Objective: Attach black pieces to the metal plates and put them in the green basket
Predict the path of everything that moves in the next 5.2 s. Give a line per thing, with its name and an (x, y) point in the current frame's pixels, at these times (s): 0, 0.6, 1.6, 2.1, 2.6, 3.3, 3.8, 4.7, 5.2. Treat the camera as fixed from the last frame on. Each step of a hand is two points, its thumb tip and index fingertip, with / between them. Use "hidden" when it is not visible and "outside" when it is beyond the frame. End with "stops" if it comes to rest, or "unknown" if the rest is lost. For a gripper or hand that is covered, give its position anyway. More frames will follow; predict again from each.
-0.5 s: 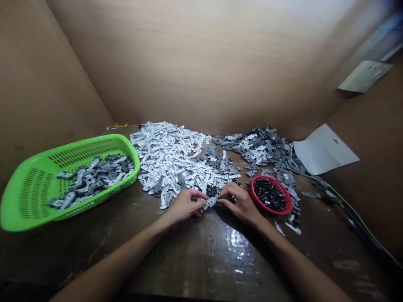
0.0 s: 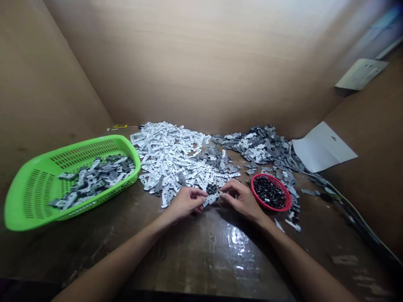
white metal strip: hidden hidden hidden hidden hidden hidden (221, 170) (222, 187) (214, 196)
left hand: (207, 199)/(208, 198) (210, 196)/(205, 202) (206, 197)/(203, 204) stops
right hand: (224, 194)/(223, 193) (224, 191)/(227, 199) (230, 188)/(228, 186) (215, 202)/(213, 200) (215, 200)/(212, 195) (229, 184)/(225, 178) (220, 175)/(221, 178) (230, 187)/(228, 185) (222, 193)/(221, 193)

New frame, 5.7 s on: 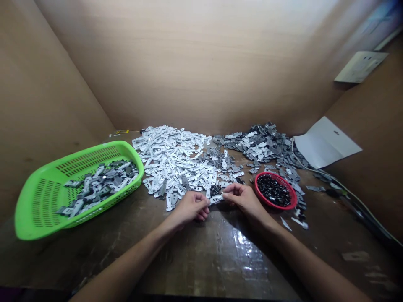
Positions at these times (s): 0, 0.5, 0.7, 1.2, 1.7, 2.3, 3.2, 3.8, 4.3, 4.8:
gray metal plate: hidden hidden hidden hidden hidden hidden (229, 159) (223, 198) (203, 214) (204, 203)
left hand: (212, 201)/(209, 207) (212, 198)/(209, 204) (212, 199)/(209, 204) (212, 197)/(207, 203) (219, 204)/(214, 206) (217, 205)/(214, 206) (190, 206)/(189, 195) (202, 209)/(201, 208) (201, 211)/(197, 210) (206, 203)/(203, 207)
right hand: (225, 195)/(224, 193) (227, 194)/(224, 195) (226, 194)/(228, 201) (226, 190)/(224, 199) (221, 198)/(223, 206) (220, 202)/(222, 206) (228, 163)/(227, 160) (227, 206)/(223, 199) (228, 207)/(226, 204) (232, 193)/(229, 183)

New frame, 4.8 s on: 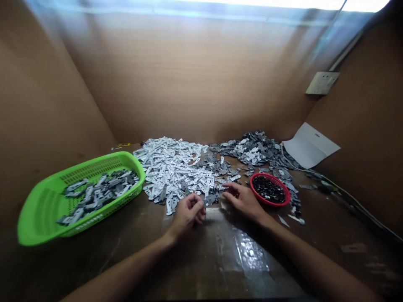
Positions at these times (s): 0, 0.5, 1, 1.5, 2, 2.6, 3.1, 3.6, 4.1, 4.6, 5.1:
gray metal plate: (203, 200) (204, 196) (214, 200) (215, 204) (215, 205) (221, 213) (221, 217) (219, 212) (218, 206) (211, 209) (215, 206)
left hand: (205, 201)/(203, 206) (200, 195)/(198, 201) (210, 200)/(206, 205) (212, 203)/(209, 209) (212, 204)/(209, 209) (214, 211)/(212, 215) (215, 215)/(213, 218) (214, 210)/(212, 215) (213, 207)/(210, 212) stops
right hand: (229, 191)/(226, 183) (218, 202)/(217, 198) (230, 196)/(228, 195) (225, 206)/(224, 205) (226, 207)/(224, 204) (230, 189)/(226, 188) (218, 192)/(213, 191) (227, 196)/(221, 194) (227, 193)/(224, 193) (218, 208)/(214, 208) (221, 199)/(217, 197)

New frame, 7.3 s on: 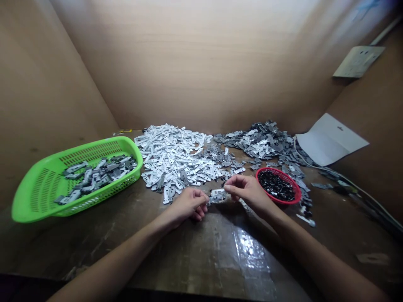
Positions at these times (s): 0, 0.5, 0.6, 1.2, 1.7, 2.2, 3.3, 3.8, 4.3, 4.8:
gray metal plate: (217, 198) (216, 200) (216, 199) (216, 200) (214, 198) (214, 194) (212, 200) (102, 155) hidden hidden
white metal strip: (219, 192) (216, 197) (216, 197) (217, 198) (215, 196) (214, 192) (212, 200) (102, 154) hidden hidden
left hand: (210, 199)/(208, 204) (211, 198)/(208, 204) (211, 199)/(208, 204) (211, 200)/(209, 206) (209, 198)/(207, 204) (208, 194)/(206, 199) (215, 201)/(213, 203) (117, 158)/(105, 150) (203, 189)/(206, 185) (201, 193)/(205, 191)
right hand: (227, 187)/(227, 187) (223, 192)/(224, 193) (223, 192)/(224, 193) (223, 192)/(224, 193) (223, 191)/(224, 192) (224, 190)/(221, 193) (218, 196)/(219, 202) (238, 179)/(232, 172) (222, 170)/(221, 168) (228, 171)/(229, 172)

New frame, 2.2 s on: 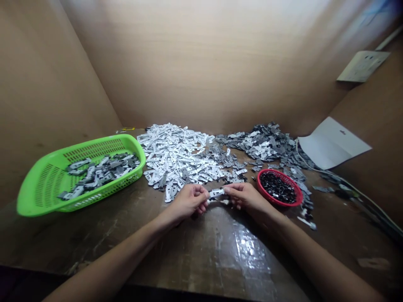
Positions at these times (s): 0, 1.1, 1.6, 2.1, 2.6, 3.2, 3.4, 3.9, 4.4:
gray metal plate: (217, 194) (215, 200) (107, 152) hidden hidden hidden hidden hidden hidden
white metal strip: (217, 192) (215, 199) (107, 151) hidden hidden hidden hidden hidden hidden
gray metal plate: hidden hidden hidden hidden (227, 172) (220, 177) (212, 185) (212, 183) (211, 188)
left hand: (210, 194)/(209, 199) (218, 200)/(215, 203) (122, 156)/(110, 147) (206, 188)/(209, 185) (204, 193)/(207, 191) (216, 199)/(213, 187) (217, 199)/(213, 189) (211, 193)/(209, 192) (208, 188)/(211, 188)
right hand: (226, 190)/(223, 193) (221, 196)/(221, 202) (240, 180)/(234, 172) (224, 171)/(223, 169) (230, 172)/(231, 173) (221, 177)/(222, 180) (214, 184)/(216, 187) (220, 181)/(216, 175) (220, 187)/(215, 186)

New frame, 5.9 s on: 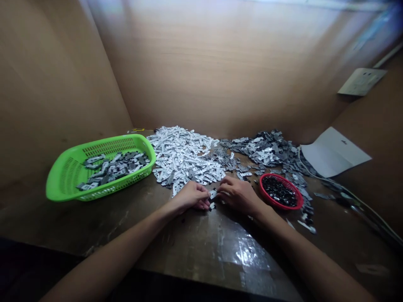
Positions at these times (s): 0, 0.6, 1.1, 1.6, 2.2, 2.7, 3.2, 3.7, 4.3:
gray metal plate: (212, 195) (214, 192) (215, 187) (212, 195) stops
left hand: (214, 196)/(211, 200) (213, 193)/(211, 196) (213, 188)/(209, 193) (207, 182)/(204, 186) (209, 187)/(207, 192) (213, 195)/(210, 200) stops
right hand: (222, 194)/(219, 192) (224, 186)/(224, 187) (224, 183)/(228, 191) (225, 195)/(224, 193) (221, 200)/(220, 198) stops

